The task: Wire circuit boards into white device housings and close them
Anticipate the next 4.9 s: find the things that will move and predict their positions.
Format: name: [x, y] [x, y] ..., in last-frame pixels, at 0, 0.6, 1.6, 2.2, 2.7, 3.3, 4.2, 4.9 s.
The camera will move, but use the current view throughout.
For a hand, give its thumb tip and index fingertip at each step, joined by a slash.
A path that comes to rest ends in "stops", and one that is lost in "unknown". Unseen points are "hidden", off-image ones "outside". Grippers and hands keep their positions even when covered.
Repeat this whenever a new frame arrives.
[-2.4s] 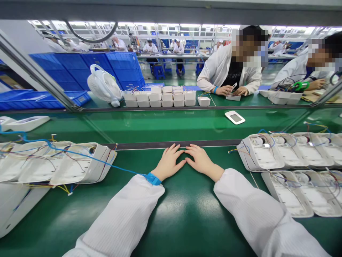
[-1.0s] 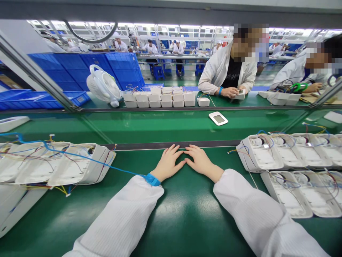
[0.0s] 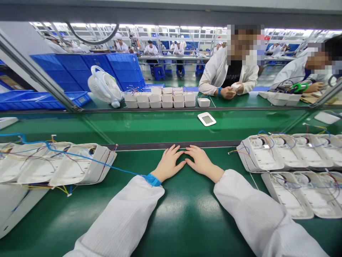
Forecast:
white display cover with circuit board: [207, 119] [207, 119] [181, 120] [175, 150] [239, 196] [197, 199] [201, 178] [201, 179]
white housing base with wires: [287, 195] [287, 195] [287, 195] [287, 195] [287, 187] [213, 203] stops
left hand: [185, 161]/[184, 152] [182, 162]/[184, 152] [183, 162]/[184, 152] [177, 152]/[178, 148] [187, 173]/[200, 170] [187, 187]/[196, 174] [190, 192]/[195, 176] [190, 193]/[198, 177]
right hand: [186, 160]/[183, 153] [186, 160]/[183, 153] [180, 132]/[183, 126] [182, 159]/[184, 146] [266, 198]/[272, 195] [224, 180]/[230, 188] [202, 180]/[201, 183] [205, 176]/[203, 179]

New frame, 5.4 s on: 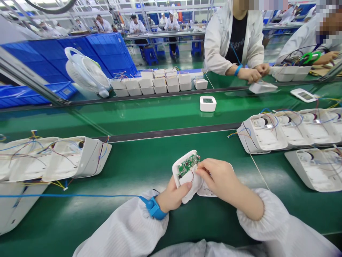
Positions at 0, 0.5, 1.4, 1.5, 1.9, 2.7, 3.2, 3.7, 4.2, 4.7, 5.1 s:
white display cover with circuit board: [187, 173] [189, 175] [188, 178] [188, 177] [193, 173] [184, 169] [181, 167] [183, 167] [185, 166] stops
left hand: [191, 182]/[194, 166] [194, 183]/[197, 169] [192, 187]/[200, 170] [192, 186]/[199, 169] [172, 174]/[188, 153] [190, 192]/[187, 154] [185, 192]/[187, 156] [183, 190]/[189, 157] [187, 187]/[194, 158] [189, 184]/[195, 159] [187, 180]/[194, 161]
right hand: [198, 168]/[200, 173] [198, 168]/[201, 175] [195, 170]/[195, 155] [196, 170]/[195, 155] [202, 168]/[203, 162] [199, 165]/[199, 167] [201, 171]/[198, 173] [194, 169]/[193, 169] [196, 169]/[194, 173] [196, 169]/[196, 174] [196, 169]/[198, 174]

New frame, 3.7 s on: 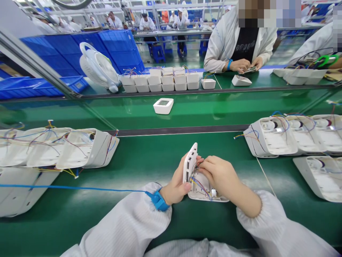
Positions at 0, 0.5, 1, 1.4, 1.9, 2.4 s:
left hand: [189, 187]/[196, 156] [193, 184]/[200, 157] [196, 182]/[201, 158] [194, 178]/[200, 160] [196, 182]/[202, 159] [195, 182]/[198, 155]
right hand: [200, 167]/[198, 168] [201, 168]/[199, 172] [201, 168]/[201, 173] [201, 168]/[202, 173] [200, 167]/[201, 172] [204, 185]/[207, 193]

